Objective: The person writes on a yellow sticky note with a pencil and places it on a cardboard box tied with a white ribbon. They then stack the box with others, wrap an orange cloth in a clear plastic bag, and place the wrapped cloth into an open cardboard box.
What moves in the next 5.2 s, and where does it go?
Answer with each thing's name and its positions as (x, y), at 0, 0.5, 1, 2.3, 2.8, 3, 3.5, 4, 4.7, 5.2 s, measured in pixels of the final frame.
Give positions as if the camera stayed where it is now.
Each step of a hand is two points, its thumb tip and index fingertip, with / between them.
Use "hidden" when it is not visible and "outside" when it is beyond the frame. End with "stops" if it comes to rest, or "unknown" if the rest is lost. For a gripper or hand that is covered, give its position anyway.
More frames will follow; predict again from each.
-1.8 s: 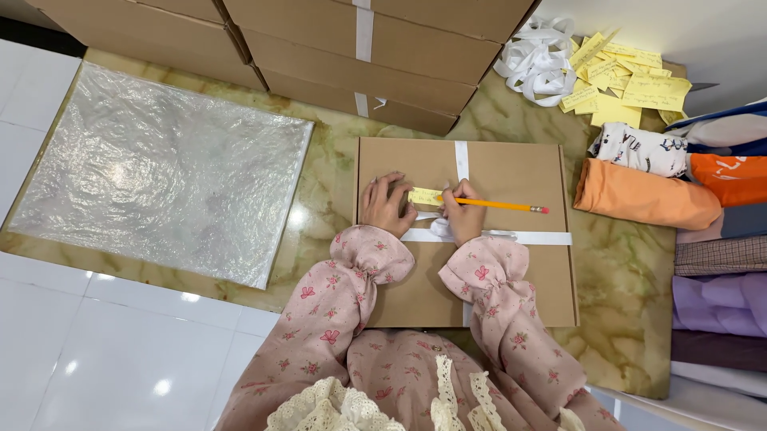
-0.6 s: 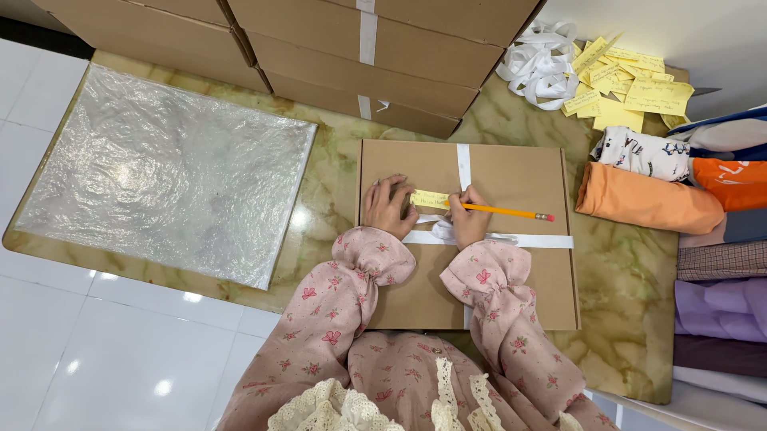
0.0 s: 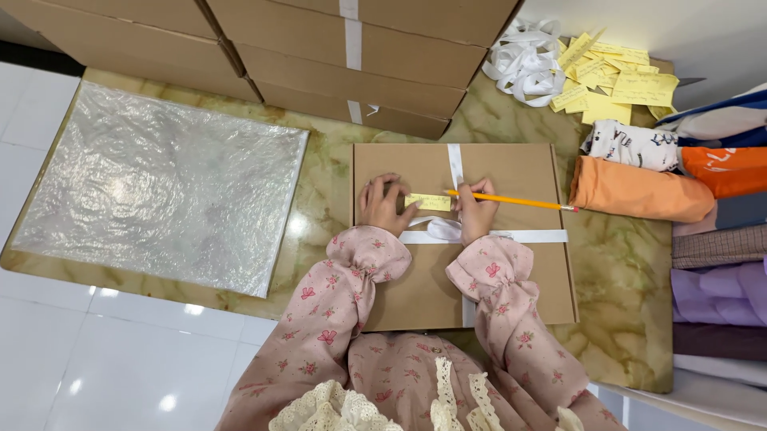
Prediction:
orange pencil: (511, 200) (532, 119) (473, 117) (471, 108) stops
yellow sticky note: (428, 202) (422, 184) (407, 149) (528, 221) (526, 230) (529, 234) (530, 234) (532, 251) stops
left hand: (417, 207)/(406, 195) (403, 189)/(406, 178) (397, 162)/(395, 150) (492, 240)/(491, 221) (491, 249)/(485, 237) (483, 243)/(484, 235) (481, 237)/(483, 229) (480, 238)/(481, 230) (443, 226)/(440, 212) (392, 241)/(378, 225)
right hand: (460, 185)/(468, 190) (505, 125)/(509, 140) (462, 120)/(475, 123) (545, 219)/(546, 208) (539, 225)/(536, 214) (540, 228)/(537, 218) (541, 227)/(538, 217) (539, 245)/(537, 237) (562, 257)/(571, 239) (544, 256)/(561, 249)

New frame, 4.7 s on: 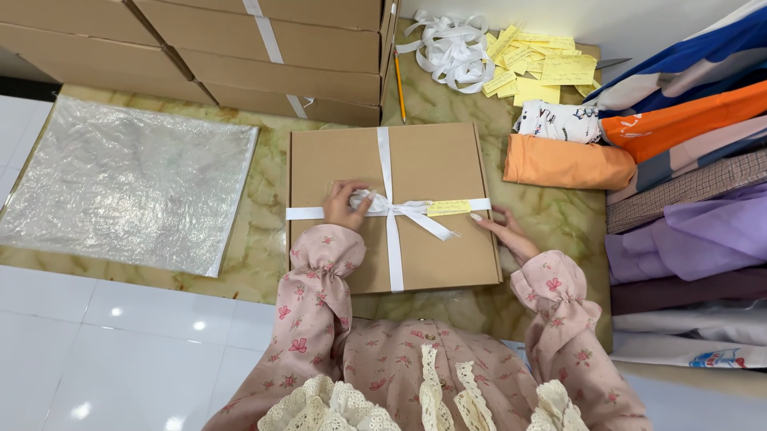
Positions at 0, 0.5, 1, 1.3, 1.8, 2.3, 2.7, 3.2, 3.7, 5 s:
yellow sticky note: (448, 207) (448, 207) (441, 218) (451, 225) (449, 242) (337, 288) (178, 227) outside outside outside
cardboard box tied with white ribbon: (391, 208) (391, 212) (383, 213) (390, 216) (367, 209) (236, 245) outside outside outside outside
left hand: (371, 199)/(367, 187) (327, 216)/(311, 200) (307, 221)/(283, 237) (295, 223)/(290, 226) (212, 249)/(234, 217) (83, 302)/(110, 247) outside outside outside outside
right hand: (472, 217)/(491, 205) (452, 215)/(481, 214) (455, 223)/(464, 227) (469, 233)/(469, 236) (480, 245)/(475, 241) (374, 293)/(391, 275) (286, 225)/(318, 196) outside outside outside

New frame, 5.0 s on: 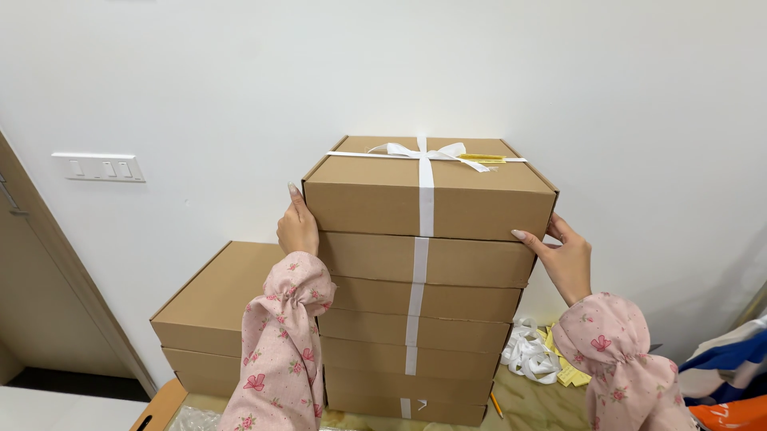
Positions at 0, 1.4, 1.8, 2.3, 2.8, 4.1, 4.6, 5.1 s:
cardboard box tied with white ribbon: (427, 180) (423, 216) (423, 216) hidden hidden hidden hidden hidden
clear plastic zip bag: (194, 421) (194, 421) (194, 421) (194, 421) (194, 421) outside outside outside
left hand: (291, 188)/(302, 197) (290, 373)/(304, 383) outside outside outside outside outside (486, 424)/outside
right hand: (516, 232)/(542, 205) (485, 358)/(480, 354) (384, 403)/(381, 400) outside outside outside outside (495, 429)/outside

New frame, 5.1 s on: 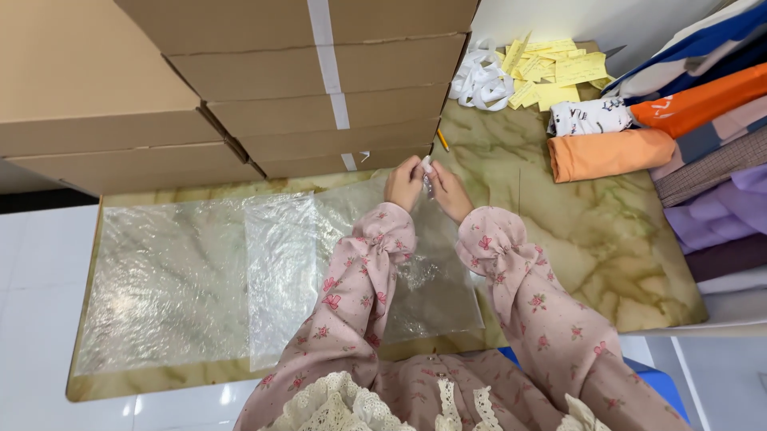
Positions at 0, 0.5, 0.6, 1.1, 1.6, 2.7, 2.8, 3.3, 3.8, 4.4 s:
clear plastic zip bag: (354, 269) (365, 262) (361, 257) (382, 262) (371, 264) (383, 261) (381, 259) (380, 270) (395, 287) (393, 295)
rolled orange cloth: (610, 154) (610, 154) (610, 154) (610, 154) (610, 154) (573, 186) (568, 189) (517, 221) (545, 219) (541, 278)
left hand: (421, 166)/(421, 172) (361, 158)/(364, 161) (349, 159)/(354, 164) (436, 200)/(401, 209) (447, 219)/(445, 221) (468, 239)/(461, 238) (468, 236)/(461, 235) (455, 257)/(452, 261) (474, 266)/(469, 276) (488, 255)/(483, 264)
right hand: (428, 168)/(429, 180) (464, 234)/(470, 238) (478, 245)/(484, 249) (510, 259)/(514, 259) (523, 227)/(521, 216) (565, 195)/(559, 189) (561, 206)/(558, 192) (514, 214)/(513, 197) (537, 216)/(554, 188) (518, 275)/(505, 245)

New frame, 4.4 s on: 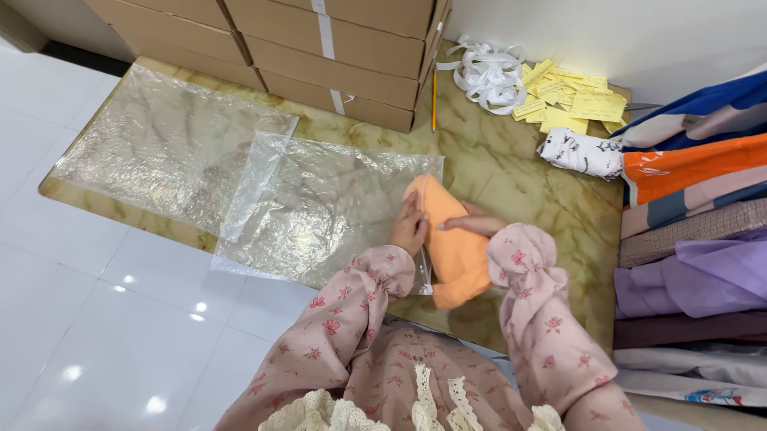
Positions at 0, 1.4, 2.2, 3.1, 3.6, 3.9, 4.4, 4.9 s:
clear plastic zip bag: (330, 215) (373, 182) (363, 206) (375, 212) (374, 219) (384, 226) (403, 226) (400, 221)
rolled orange cloth: (451, 241) (430, 208) (374, 251) (373, 255) (383, 235) (379, 236) (376, 227) (370, 164)
left hand: (427, 218)/(420, 225) (429, 248)/(423, 239) (386, 307)/(377, 305) (327, 264)/(310, 260) (354, 281)/(345, 274) (383, 272)/(383, 261) (363, 268)/(359, 265) (344, 266)/(342, 266)
right hand: (428, 226)/(440, 208) (433, 194)/(423, 202) (396, 248)/(371, 270) (403, 239)/(398, 233) (386, 233)/(376, 237) (392, 240)/(394, 241) (381, 226)/(387, 225) (371, 166)/(375, 171)

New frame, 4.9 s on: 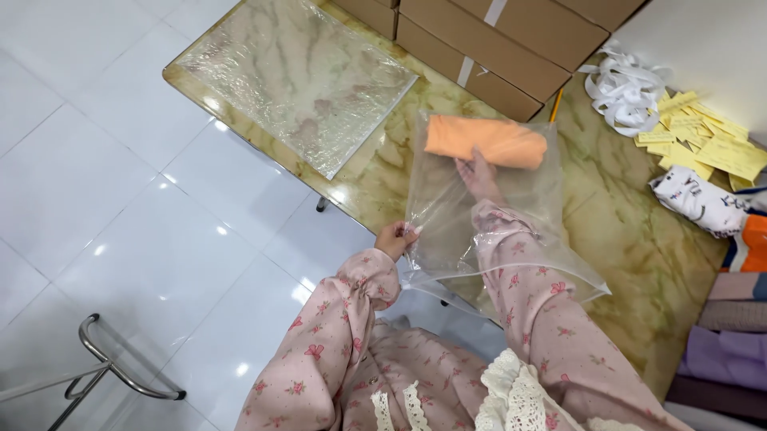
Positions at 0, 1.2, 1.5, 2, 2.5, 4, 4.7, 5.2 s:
clear plastic zip bag: (489, 206) (490, 203) (487, 209) (488, 202) (484, 202) (453, 205) (451, 200) (444, 211)
rolled orange cloth: (485, 141) (480, 141) (480, 141) (480, 141) (480, 141) (462, 150) (461, 150) (453, 170)
left hand: (420, 232)/(416, 231) (431, 242)/(432, 244) (421, 228)/(426, 233) (426, 272)/(424, 280) (424, 267)/(421, 271) (386, 197)/(385, 204) (386, 179)/(386, 183) (395, 186)/(390, 185)
right hand: (473, 144)/(471, 151) (427, 269)/(421, 276) (416, 284)/(420, 287) (428, 268)/(419, 290) (454, 269)/(448, 284) (509, 249)/(514, 251) (508, 223)/(510, 228) (502, 225)/(501, 229)

